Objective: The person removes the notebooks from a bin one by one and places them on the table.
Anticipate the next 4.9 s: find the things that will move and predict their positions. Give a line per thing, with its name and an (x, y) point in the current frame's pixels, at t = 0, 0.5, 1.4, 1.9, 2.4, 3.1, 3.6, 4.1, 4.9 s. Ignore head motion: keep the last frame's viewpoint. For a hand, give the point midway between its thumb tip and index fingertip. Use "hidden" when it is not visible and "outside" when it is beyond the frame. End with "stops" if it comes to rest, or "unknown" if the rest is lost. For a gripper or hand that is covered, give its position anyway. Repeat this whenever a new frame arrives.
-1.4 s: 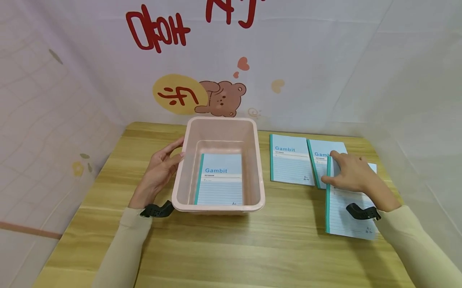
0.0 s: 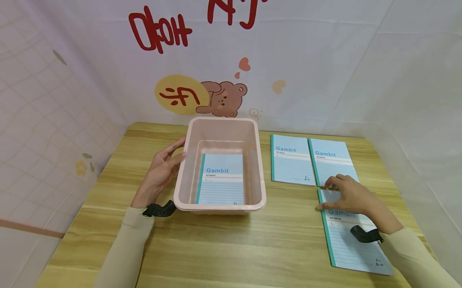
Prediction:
right hand: (324, 199) (324, 182) (304, 151) (285, 141) (261, 132) (218, 123) (205, 140) (201, 149) (201, 160)

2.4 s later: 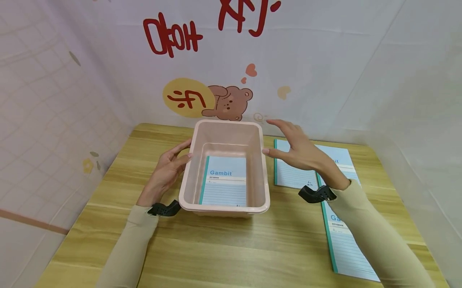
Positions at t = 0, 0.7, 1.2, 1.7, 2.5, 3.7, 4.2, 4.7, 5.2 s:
light blue Gambit notebook: (225, 182) (225, 182) (225, 182) (225, 182) (224, 182) (227, 178) (227, 174) (227, 168) (224, 160)
right hand: (267, 135) (225, 126) (211, 142) (206, 151) (205, 162) (205, 159) (204, 157) (203, 146) (200, 135)

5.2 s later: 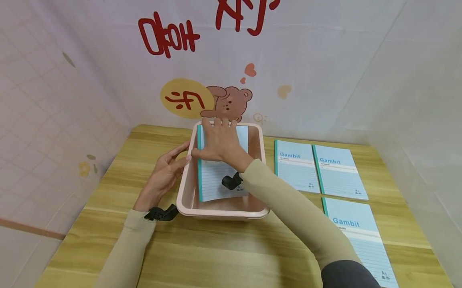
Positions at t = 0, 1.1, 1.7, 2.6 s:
light blue Gambit notebook: (223, 162) (255, 146) (298, 148) hidden
right hand: (198, 137) (236, 105) (283, 114) unknown

